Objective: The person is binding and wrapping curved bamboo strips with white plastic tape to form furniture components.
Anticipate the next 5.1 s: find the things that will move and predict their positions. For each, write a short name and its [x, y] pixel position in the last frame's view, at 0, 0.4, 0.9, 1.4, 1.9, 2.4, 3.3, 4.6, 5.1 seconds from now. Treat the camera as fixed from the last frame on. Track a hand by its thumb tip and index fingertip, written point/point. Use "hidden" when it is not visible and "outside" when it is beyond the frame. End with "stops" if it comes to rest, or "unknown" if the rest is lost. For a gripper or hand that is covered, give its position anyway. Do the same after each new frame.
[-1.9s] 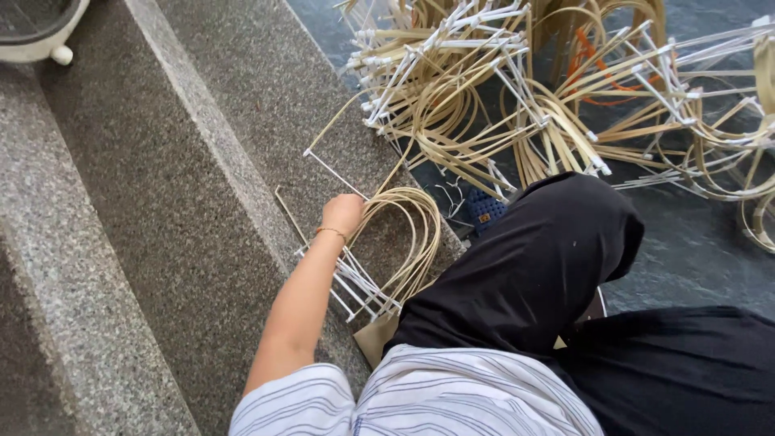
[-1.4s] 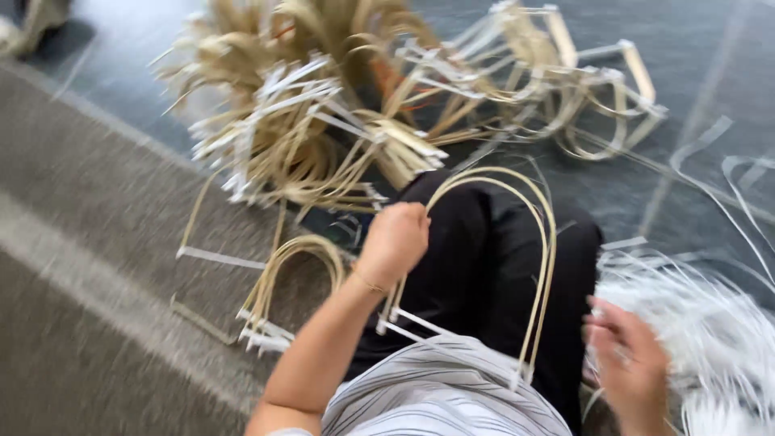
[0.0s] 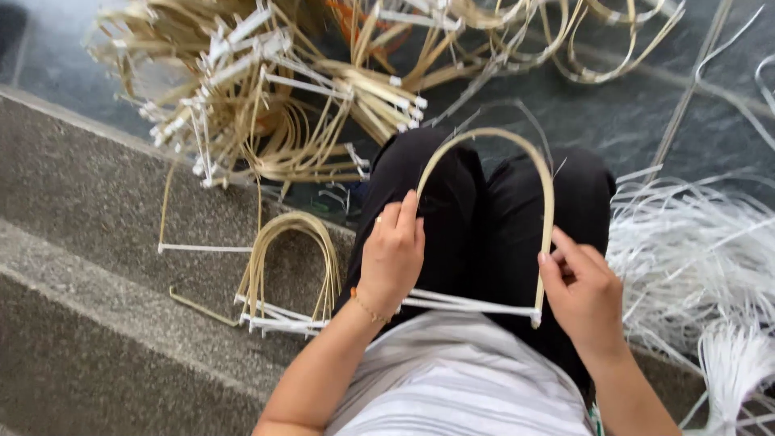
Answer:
bamboo arch frame with white crossbar: [494, 132] [496, 128] [560, 49] [531, 59] [510, 112] [498, 122] [509, 118] [492, 116] [484, 118]
second bamboo arch frame with white crossbar: [494, 134] [494, 134] [493, 116] [493, 116] [500, 125] [498, 124] [512, 122] [493, 122] [484, 123]
left hand: [420, 223]/[413, 195] [421, 220]/[414, 189] [523, 330]/[504, 246] [415, 228]/[431, 191] [426, 236]/[417, 197] [421, 238]/[414, 200] [419, 236]/[415, 198] [407, 236]/[408, 206] [403, 240]/[408, 212]
right hand: [543, 257]/[550, 229] [546, 259]/[555, 227] [579, 330]/[579, 317] [565, 266]/[588, 218] [557, 261]/[564, 231] [545, 265]/[555, 228] [547, 263]/[558, 223] [549, 276]/[550, 247] [545, 274]/[545, 245]

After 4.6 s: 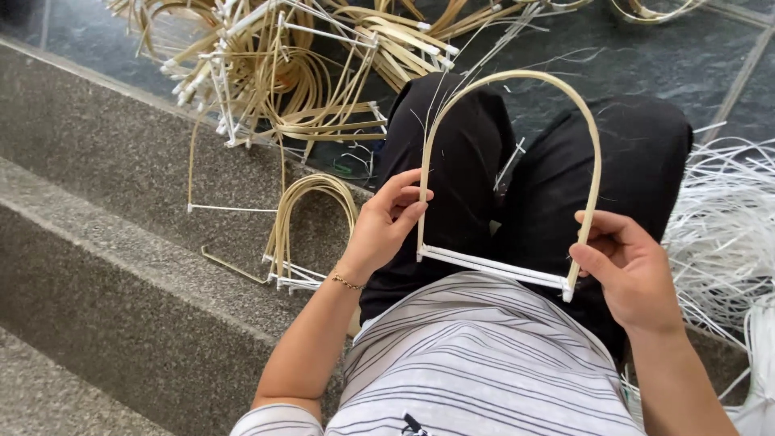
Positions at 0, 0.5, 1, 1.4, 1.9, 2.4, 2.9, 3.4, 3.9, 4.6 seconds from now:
bamboo arch frame with white crossbar: [523, 74] [513, 76] [560, 108] [531, 170] outside outside outside outside [533, 178] [536, 198]
second bamboo arch frame with white crossbar: [523, 76] [513, 79] [560, 121] [532, 178] outside outside outside outside [536, 185] [538, 205]
left hand: [425, 205]/[427, 173] [420, 210]/[426, 181] [448, 169]/[453, 141] [448, 175]/[454, 152] [456, 134]/[462, 107] [464, 116]/[456, 118] [463, 117]/[456, 120] [472, 128]/[467, 90] [450, 179]/[459, 136] [474, 177]/[481, 197]
right hand: [577, 250]/[580, 219] [572, 249]/[574, 218] [604, 212]/[618, 189] [584, 206]/[601, 191] [597, 185]/[603, 163] [602, 167]/[600, 152] [601, 165]/[598, 152] [614, 174]/[617, 152] [580, 212]/[596, 194] [605, 194]/[591, 222]

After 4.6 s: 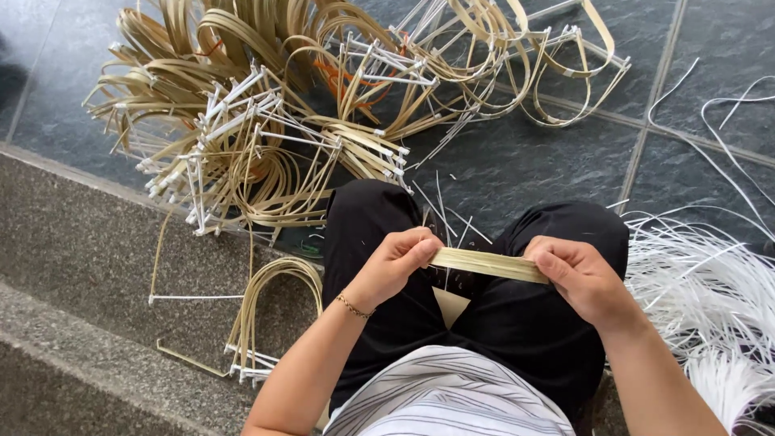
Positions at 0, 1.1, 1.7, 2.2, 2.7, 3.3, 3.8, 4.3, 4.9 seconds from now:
bamboo arch frame with white crossbar: [487, 260] [463, 246] [429, 238] [442, 234] [463, 246] [484, 266] [468, 261] [461, 266] [461, 268]
second bamboo arch frame with white crossbar: [487, 268] [462, 253] [426, 248] [439, 243] [462, 253] [483, 273] [468, 267] [461, 272] [461, 272]
white plastic binding strip: hidden hidden hidden outside outside [534, 263] [536, 203] [497, 361] [530, 289]
left hand: [434, 245]/[441, 262] [415, 252]/[427, 229] [384, 241]/[382, 220] [395, 240]/[398, 220] [416, 254]/[426, 232] [456, 278]/[466, 252] [453, 277]/[461, 249] [449, 283]/[454, 254] [454, 280]/[468, 257]
right hand: [542, 256]/[535, 280] [723, 407]/[723, 406] outside outside [712, 406]/[707, 406] [606, 282]/[591, 284] [735, 309]/[731, 340] [458, 294]/[463, 306] [466, 285]/[478, 285]

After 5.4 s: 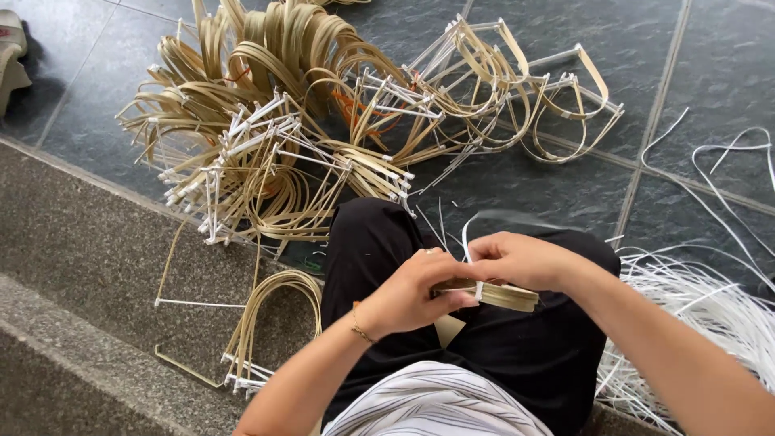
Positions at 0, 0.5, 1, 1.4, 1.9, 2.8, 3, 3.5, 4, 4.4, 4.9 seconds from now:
white plastic binding strip: [467, 236] [466, 300] [455, 345] [530, 391] [498, 258] [546, 332] [522, 292] [538, 250] [510, 259] [539, 206] [502, 359]
left hand: [473, 307]/[481, 280] [473, 289]/[469, 289] [475, 297]/[481, 284] [476, 305]/[481, 284] [476, 310]/[488, 286] [469, 318]/[476, 296] [471, 319]/[488, 287] [474, 305]/[479, 288] [473, 318]/[484, 288] [469, 312]/[486, 291] [470, 309]/[479, 291]
right hand: [467, 272]/[484, 278] [495, 304]/[495, 301] [471, 320]/[469, 320] [512, 295]/[507, 295] [479, 238]/[484, 262] [492, 270]/[492, 268] [483, 259]/[487, 274] [502, 319]/[500, 315] [496, 256]/[495, 269] [572, 198]/[562, 213] [490, 347]/[491, 336]

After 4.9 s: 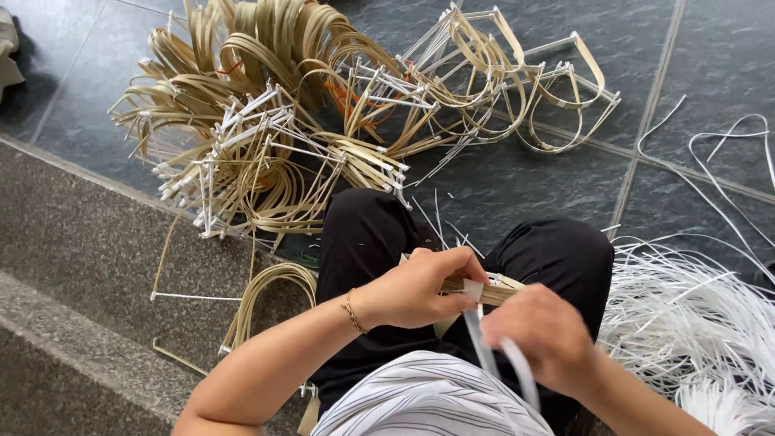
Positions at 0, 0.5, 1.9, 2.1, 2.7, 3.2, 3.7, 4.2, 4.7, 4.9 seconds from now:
white plastic binding strip: [503, 351] [535, 218] [485, 292] [489, 292] [526, 241] [469, 330] [534, 272] [591, 362] [573, 277] [556, 265]
left hand: [470, 302]/[479, 283] [473, 312]/[491, 287] [467, 304]/[478, 280] [470, 302]/[482, 280] [480, 317]/[480, 283] [476, 305]/[486, 283] [493, 310]/[494, 283] [499, 304]/[486, 276] [502, 310]/[484, 274] [504, 309]/[483, 275]
right hand: [491, 339]/[492, 329] [494, 224]/[493, 236] [490, 280]/[490, 271] [473, 324]/[462, 321] [510, 260]/[502, 279] [479, 320]/[477, 315] [588, 246]/[584, 249] [635, 215]/[620, 194] [501, 274]/[493, 263] [497, 269]/[492, 257]

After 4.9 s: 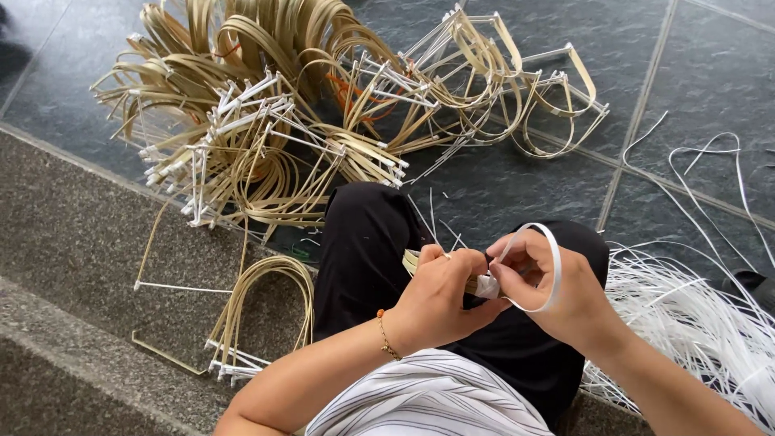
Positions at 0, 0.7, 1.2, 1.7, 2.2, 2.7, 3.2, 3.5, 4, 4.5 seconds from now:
bamboo arch frame with white crossbar: [482, 286] [483, 285] [480, 283] [491, 270] [489, 273] [488, 274] [506, 233] [515, 264] [504, 278] [430, 167]
second bamboo arch frame with white crossbar: [482, 291] [483, 290] [480, 288] [491, 277] [489, 279] [487, 278] [502, 237] [514, 270] [503, 285] [430, 171]
white plastic binding strip: [556, 266] [535, 218] [537, 228] [486, 216] [516, 342] [503, 356] [584, 222] [612, 317] [665, 238] [528, 209]
left hand: [502, 309]/[484, 275] [501, 300]/[480, 264] [498, 301]/[481, 262] [497, 271]/[477, 237] [488, 264]/[472, 234] [486, 271]/[487, 270] [530, 293]/[508, 250] [494, 289]/[521, 252] [486, 295]/[505, 267] [414, 170]/[429, 153]
right hand: [497, 269]/[491, 257] [496, 265]/[495, 254] [496, 273]/[489, 253] [526, 268]/[536, 259] [519, 316]/[520, 306] [470, 310]/[472, 295] [543, 232]/[522, 221] [560, 287]/[556, 266] [547, 332]/[526, 339] [540, 281]/[537, 269]

